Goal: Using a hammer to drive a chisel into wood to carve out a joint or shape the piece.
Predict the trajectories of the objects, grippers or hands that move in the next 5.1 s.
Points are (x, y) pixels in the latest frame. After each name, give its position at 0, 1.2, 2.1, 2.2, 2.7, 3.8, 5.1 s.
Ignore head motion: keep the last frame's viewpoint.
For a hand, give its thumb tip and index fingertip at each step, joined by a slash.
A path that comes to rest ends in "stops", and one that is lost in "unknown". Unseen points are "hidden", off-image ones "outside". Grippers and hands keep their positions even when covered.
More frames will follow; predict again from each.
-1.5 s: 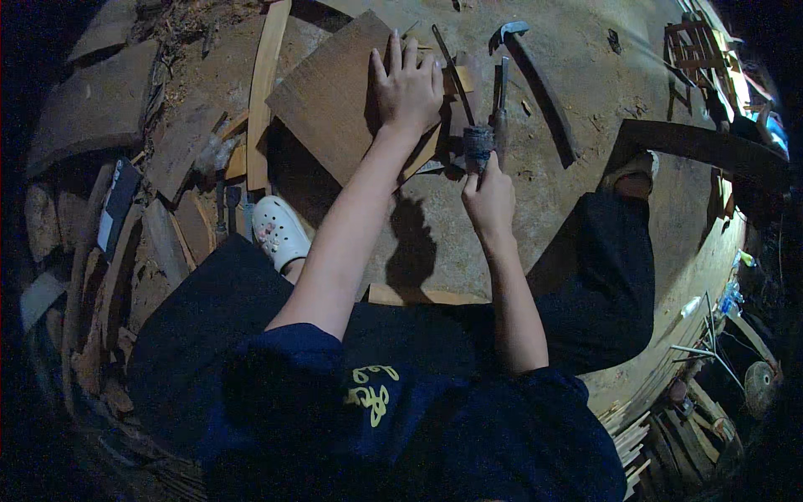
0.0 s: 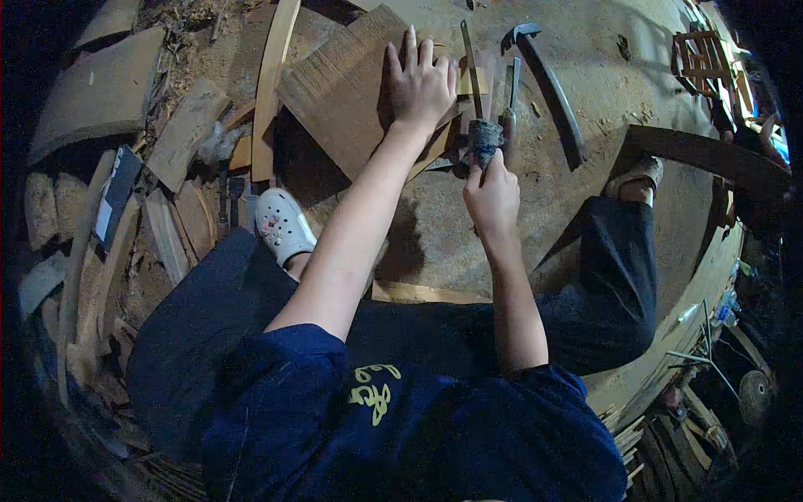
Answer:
narrow hand saw with cloth-wrapped handle: (484, 133) (480, 135) (483, 128) (490, 123) (485, 160) (478, 152) (497, 109)
right hand: (474, 165)/(489, 163) (470, 172)/(489, 162) (477, 167)/(492, 165) (481, 164)/(496, 162) (477, 192)/(490, 191) (477, 185)/(493, 184) (491, 158)/(499, 161)

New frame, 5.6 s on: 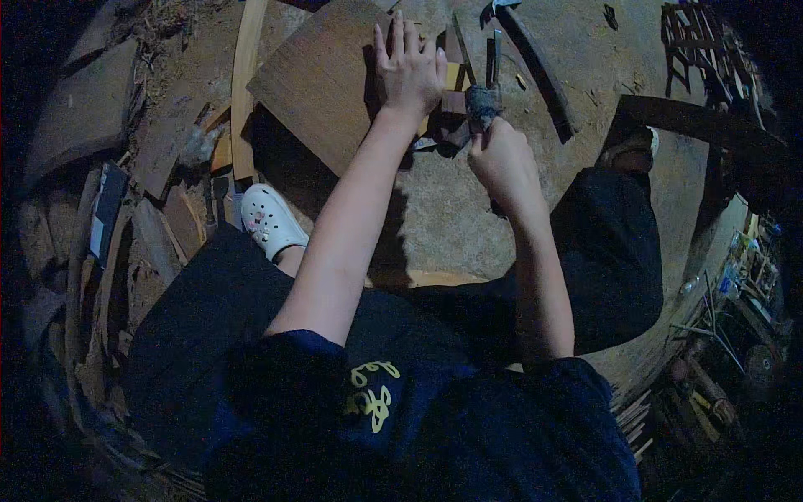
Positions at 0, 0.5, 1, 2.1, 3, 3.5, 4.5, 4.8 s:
narrow hand saw with cloth-wrapped handle: (481, 100) (482, 128) (482, 88) (480, 105) (475, 105) (473, 113) (475, 104) (475, 95)
short light-colored wood slat: (449, 77) (446, 74) (456, 71) (443, 61) (438, 53) (437, 56) (440, 60) (444, 57)
left hand: (439, 50)/(427, 40) (436, 49)/(426, 41) (445, 49)/(430, 41) (450, 66)/(443, 53) (432, 62)/(434, 46) stops
right hand: (469, 133)/(483, 137) (476, 152)/(487, 156) (476, 128)/(485, 135) (468, 140)/(482, 138) (462, 143)/(480, 132) (464, 153)/(484, 140) (469, 151)/(484, 143) (469, 140)/(485, 133)

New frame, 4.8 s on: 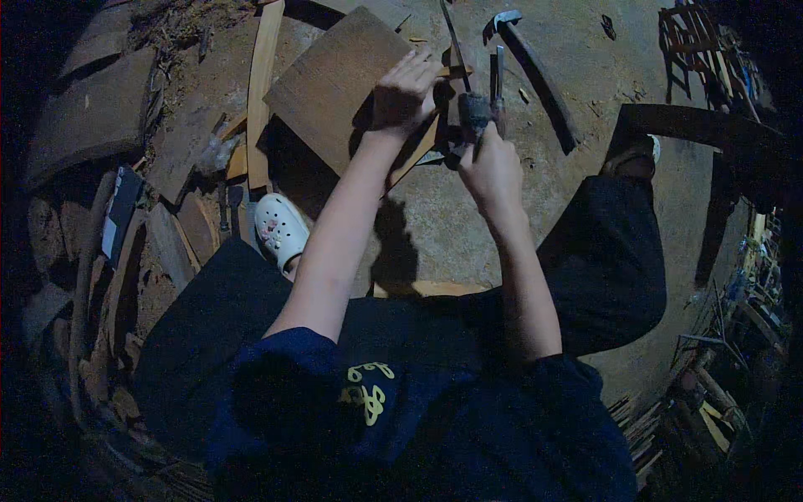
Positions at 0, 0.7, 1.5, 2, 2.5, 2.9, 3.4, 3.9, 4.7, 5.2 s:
narrow hand saw with cloth-wrapped handle: (473, 108) (476, 112) (474, 130) (477, 124) (478, 109) (479, 121) (498, 176) (547, 174) (542, 174) (538, 173)
left hand: (429, 80)/(437, 66) (431, 80)/(436, 65) (426, 83)/(435, 68) (433, 80)/(436, 67) (429, 85)/(437, 69) (433, 86)/(441, 71) (425, 84)/(433, 66) (447, 93)/(443, 81) (502, 70)/(493, 97) (456, 25)/(464, 51)
right hand: (469, 151)/(484, 144) (470, 158)/(482, 144) (470, 166)/(481, 151) (472, 155)/(483, 144) (473, 151)/(483, 138) (478, 164)/(486, 153) (494, 213)/(501, 200) (528, 191)/(521, 198) (522, 191)/(511, 200) (518, 190)/(510, 196)

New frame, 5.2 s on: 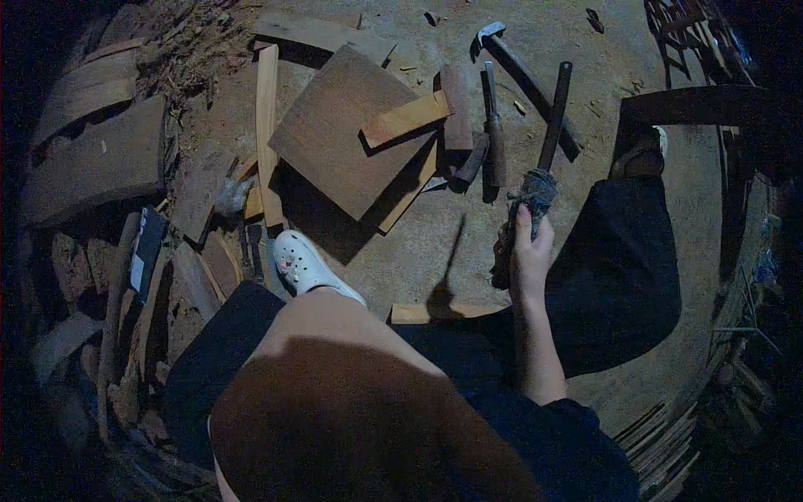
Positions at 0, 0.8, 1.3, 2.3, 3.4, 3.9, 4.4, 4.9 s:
narrow hand saw with cloth-wrapped handle: (538, 187) (529, 185) (515, 185) (484, 191) (493, 182) (470, 182) (473, 188) (477, 164)
short light-colored wood slat: (406, 119) (406, 119) (430, 109) (433, 113) (427, 114) (434, 119) stops
left hand: (402, 63)/(417, 86) (337, 39)/(366, 57) (437, 123)/(429, 95) (424, 130)/(432, 111) (424, 129)/(430, 109) (439, 134)/(428, 91) stops
right hand: (520, 206)/(513, 214) (513, 209)/(506, 212) (500, 212)/(499, 210) (477, 226)/(486, 206) (495, 222)/(503, 213) (468, 218)/(480, 197) (470, 220)/(485, 212) (474, 206)/(490, 201)

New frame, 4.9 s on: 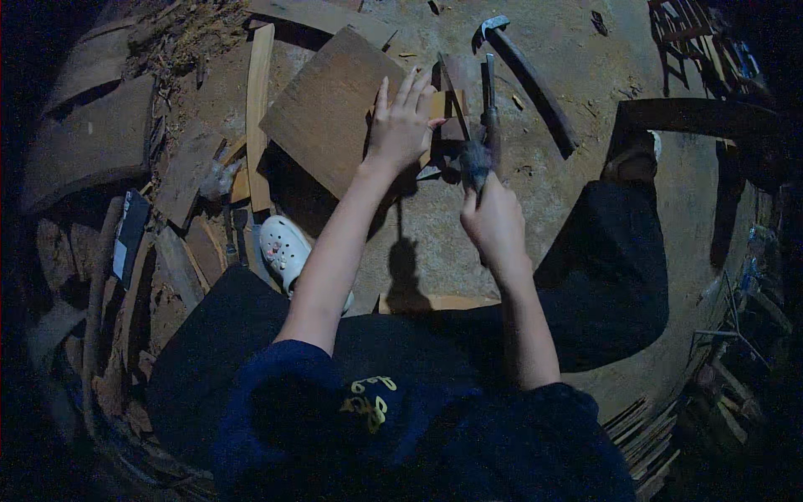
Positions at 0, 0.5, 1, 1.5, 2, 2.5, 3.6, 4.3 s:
narrow hand saw with cloth-wrapped handle: (474, 156) (469, 140) (465, 159) (472, 178) (463, 140) (464, 165) (466, 156) (467, 205)
left hand: (438, 122)/(430, 85) (441, 126)/(430, 91) (438, 125)/(429, 83) (437, 124)/(424, 87) (426, 94)/(410, 62) stops
right hand: (469, 198)/(484, 194) (462, 180)/(477, 177) (463, 198)/(478, 197) (468, 208)/(482, 207) (458, 180)/(473, 179) (459, 202)/(474, 200) (457, 194)/(470, 192) (461, 233)/(475, 227)

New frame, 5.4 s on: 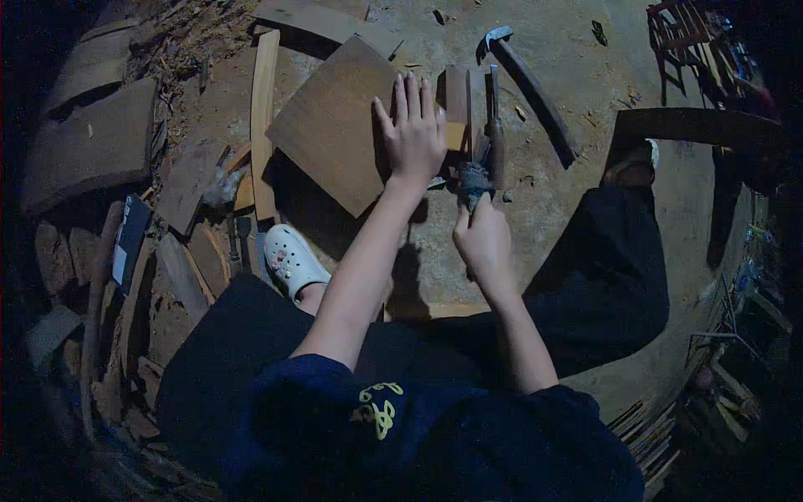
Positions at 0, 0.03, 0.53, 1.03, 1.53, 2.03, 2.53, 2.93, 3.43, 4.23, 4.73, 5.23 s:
narrow hand saw with cloth-wrapped handle: (473, 178) (474, 177) (471, 162) (473, 162) (511, 157) (488, 161) (469, 162) (469, 162) (472, 166) (471, 169) (474, 172) (475, 153)
short light-colored wood slat: (449, 136) (451, 135) (440, 123) (440, 121) (438, 113) (439, 104) stops
left hand: (441, 114)/(426, 83) (440, 113)/(426, 83) (441, 114)/(437, 107) (445, 115)/(438, 110) (439, 116)/(434, 109) (439, 109)/(434, 98) stops
right hand: (464, 210)/(477, 204) (464, 208)/(477, 202) (461, 187)/(468, 182) (465, 183)/(466, 188) (484, 181)/(486, 174) (472, 181)/(475, 179) (456, 188)/(467, 183) (455, 193)/(470, 184) (461, 196)/(473, 189) (463, 200)/(474, 192) (467, 204)/(479, 191) (465, 193)/(476, 185)

